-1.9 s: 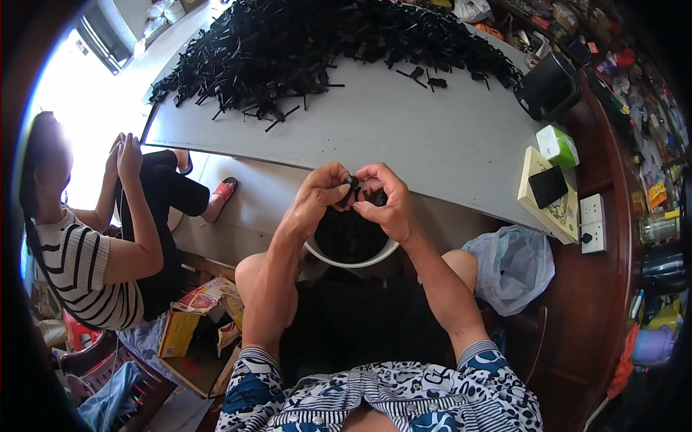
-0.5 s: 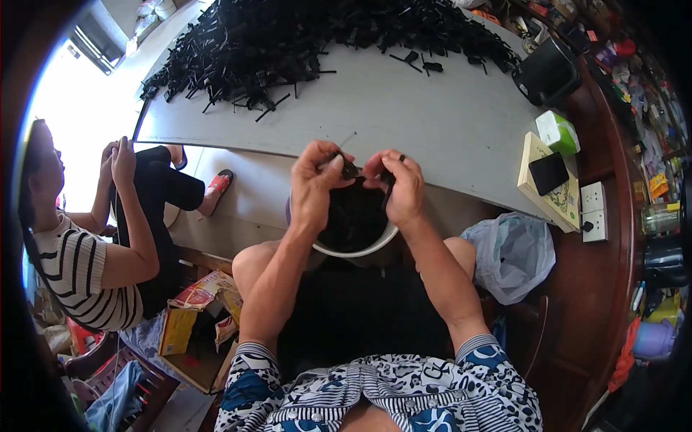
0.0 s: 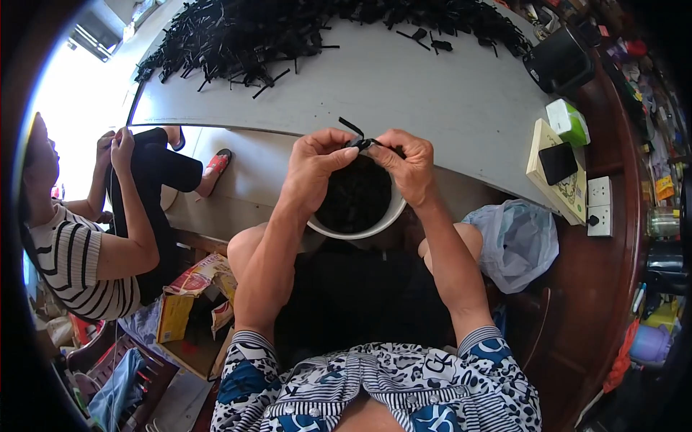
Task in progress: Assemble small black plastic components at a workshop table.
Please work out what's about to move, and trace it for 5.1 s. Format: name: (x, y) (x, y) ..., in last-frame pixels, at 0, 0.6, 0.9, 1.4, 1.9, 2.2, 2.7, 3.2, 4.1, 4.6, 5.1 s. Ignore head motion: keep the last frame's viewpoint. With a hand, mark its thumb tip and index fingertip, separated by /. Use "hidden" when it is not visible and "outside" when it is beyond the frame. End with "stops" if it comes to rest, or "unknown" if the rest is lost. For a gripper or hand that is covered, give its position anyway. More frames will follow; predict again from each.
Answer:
small black plastic component: (359, 143) (362, 173) (364, 177) (366, 160) (361, 157) (377, 137) (359, 150) (366, 159) hidden hidden hidden
small black plastic component: hidden hidden hidden hidden hidden hidden hidden hidden (384, 163) (363, 162) (355, 158)
left hand: (357, 151)/(355, 138) (362, 171)/(363, 166) (366, 178)/(367, 172) (360, 159)/(360, 157) (357, 153)/(362, 151) (360, 148)/(368, 129) (359, 156)/(354, 160) (361, 150)/(355, 160) (385, 159)/(390, 156) (362, 167)/(367, 161) (359, 158)/(355, 159)
right hand: (368, 151)/(375, 150) (372, 183)/(380, 175) (371, 191)/(386, 186) (359, 171)/(376, 167) (357, 165)/(376, 164) (375, 148)/(388, 155) (364, 161)/(360, 163) (356, 168)/(368, 159) (400, 145)/(372, 130) (366, 175)/(377, 166) (352, 168)/(367, 166)

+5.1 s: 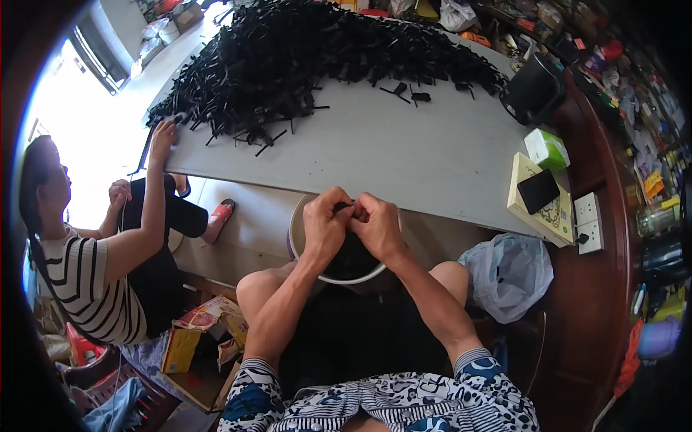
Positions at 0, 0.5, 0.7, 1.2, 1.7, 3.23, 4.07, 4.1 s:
small black plastic component: (347, 207) (361, 193) (360, 195) (354, 198) (347, 204) hidden hidden hidden
bunch of black plastic components: hidden hidden hidden hidden hidden (403, 106) (430, 131) (435, 129)
left hand: (351, 207)/(347, 208) (340, 213)/(351, 184) (342, 219)/(353, 188) (353, 213)/(350, 200) (343, 202)/(344, 207) (369, 231)/(363, 228) (373, 224)/(371, 220) (372, 223)/(371, 220)
right hand: (346, 216)/(358, 214) (366, 195)/(366, 199) (372, 192)/(364, 195) (364, 197)/(351, 200) (349, 210)/(350, 203) (399, 112)/(398, 96) (424, 123)/(426, 122) (428, 120)/(429, 120)

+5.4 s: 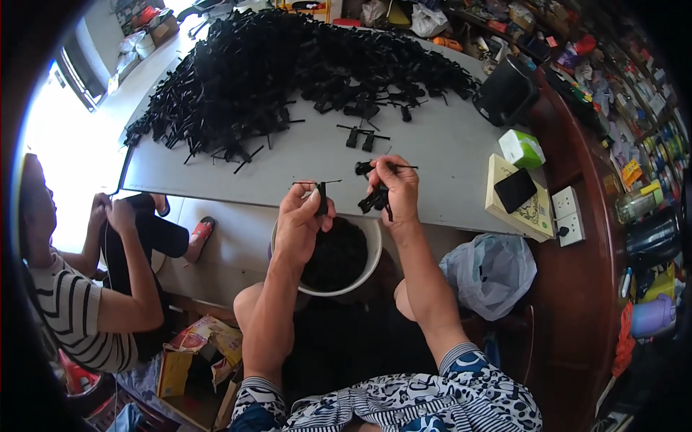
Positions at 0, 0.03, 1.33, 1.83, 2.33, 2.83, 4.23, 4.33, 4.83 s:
small black plastic component: (321, 200) (320, 200) (323, 212) (314, 222) (309, 213) (317, 216) hidden hidden hidden
bunch of black plastic components: (376, 194) (377, 194) (353, 211) (338, 222) (330, 217) (346, 244) hidden hidden hidden
left hand: (314, 190)/(320, 186) (313, 190)/(319, 186) (319, 211)/(321, 205) (318, 224)/(319, 220) (299, 204)/(310, 195) (314, 234)/(312, 212) (266, 204)/(268, 201) (268, 205)/(270, 202) (264, 216)/(265, 213)
right hand: (380, 159)/(374, 162) (383, 157)/(378, 161) (331, 210)/(336, 205) (317, 233)/(326, 231) (309, 222)/(317, 219) (322, 218)/(313, 225) (323, 246)/(325, 248) (314, 248)/(312, 248) (307, 259)/(307, 261)

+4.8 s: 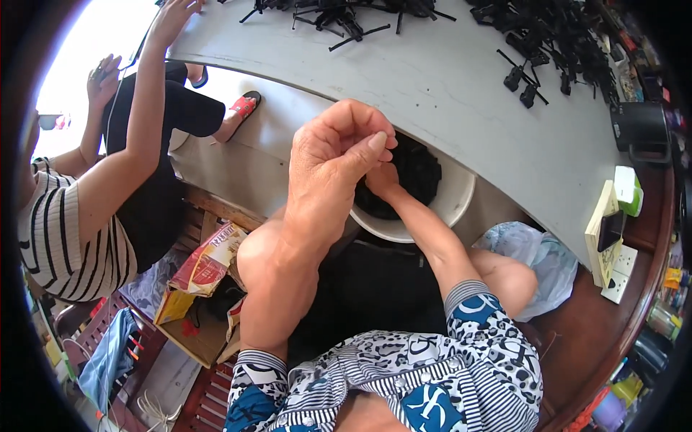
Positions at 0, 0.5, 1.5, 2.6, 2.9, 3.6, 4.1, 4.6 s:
bunch of black plastic components: hidden (459, 219) (522, 184) (492, 151) (500, 201) (488, 171) (507, 173) (504, 190)
small black plastic component: hidden (431, 189) (486, 166) (475, 135) (505, 149) (472, 158) hidden hidden
left hand: (385, 138)/(389, 134) (418, 194)/(427, 174) (479, 148)/(484, 144) (475, 129)/(487, 110) (474, 176)/(499, 152) (472, 153)/(460, 154) (443, 158)/(436, 160) (463, 193)/(480, 158)
right hand: (368, 170)/(366, 171) (441, 194)/(442, 199) (499, 178)/(504, 171) (467, 143)/(476, 145) (506, 154)/(497, 155) (463, 166)/(475, 158) (500, 144)/(501, 141) (524, 148)/(519, 148)

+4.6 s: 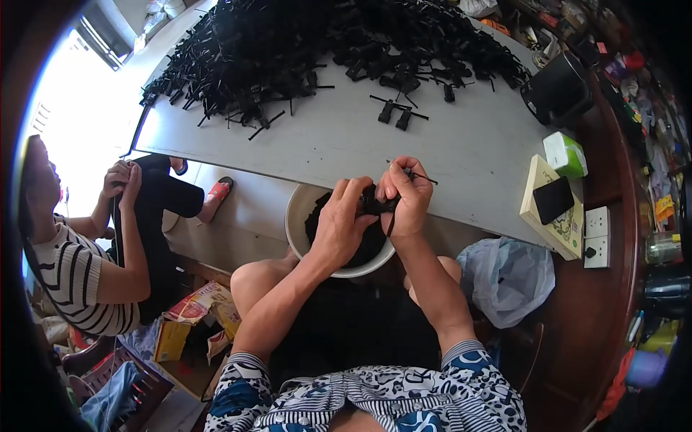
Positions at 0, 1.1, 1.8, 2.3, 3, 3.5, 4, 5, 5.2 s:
bunch of black plastic components: (391, 203) (384, 191) (367, 200) (384, 192) (371, 201) (398, 204) (369, 200) hidden hidden
small black plastic component: (369, 201) (361, 191) (354, 194) (347, 182) (344, 197) (387, 186) hidden hidden hidden
left hand: (368, 218)/(368, 186) (350, 188)/(352, 193) (354, 190)/(346, 193) (346, 181)/(345, 169) (351, 197)/(350, 196) (348, 206)/(348, 198) (341, 181)/(353, 187) (346, 191)/(346, 190) (346, 192)/(346, 193)
right hand: (395, 164)/(395, 165) (353, 200)/(360, 192) (349, 199)/(360, 190) (360, 200)/(365, 191) (349, 207)/(360, 204) (404, 158)/(372, 173) (349, 195)/(344, 159) (350, 198)/(360, 195) (346, 207)/(359, 199)

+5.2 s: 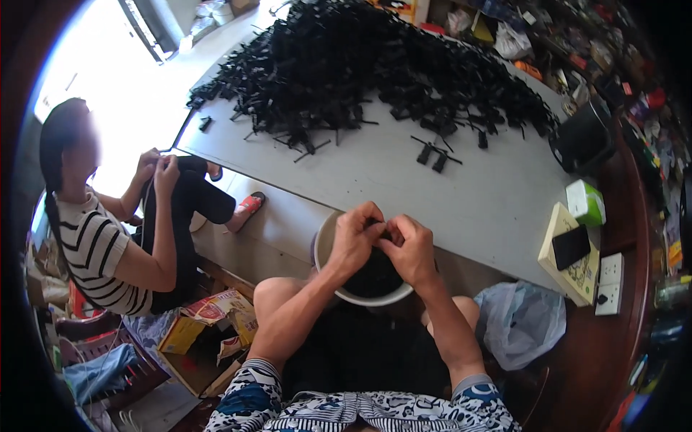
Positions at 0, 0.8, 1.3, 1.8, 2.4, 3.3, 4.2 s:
small black plastic component: (385, 232) (394, 224) (404, 223) (395, 227) hidden hidden hidden
left hand: (380, 225)/(380, 225) (390, 218)/(387, 216) (394, 243)/(397, 221) (393, 226)/(390, 230) (376, 238)/(375, 229) (385, 224)/(388, 219) (394, 225)/(390, 216)
right hand: (379, 239)/(392, 233) (391, 228)/(398, 224) (407, 227)/(405, 223) (392, 230)/(400, 223) (411, 206)/(407, 215) (404, 226)/(407, 225) (408, 209)/(401, 223)

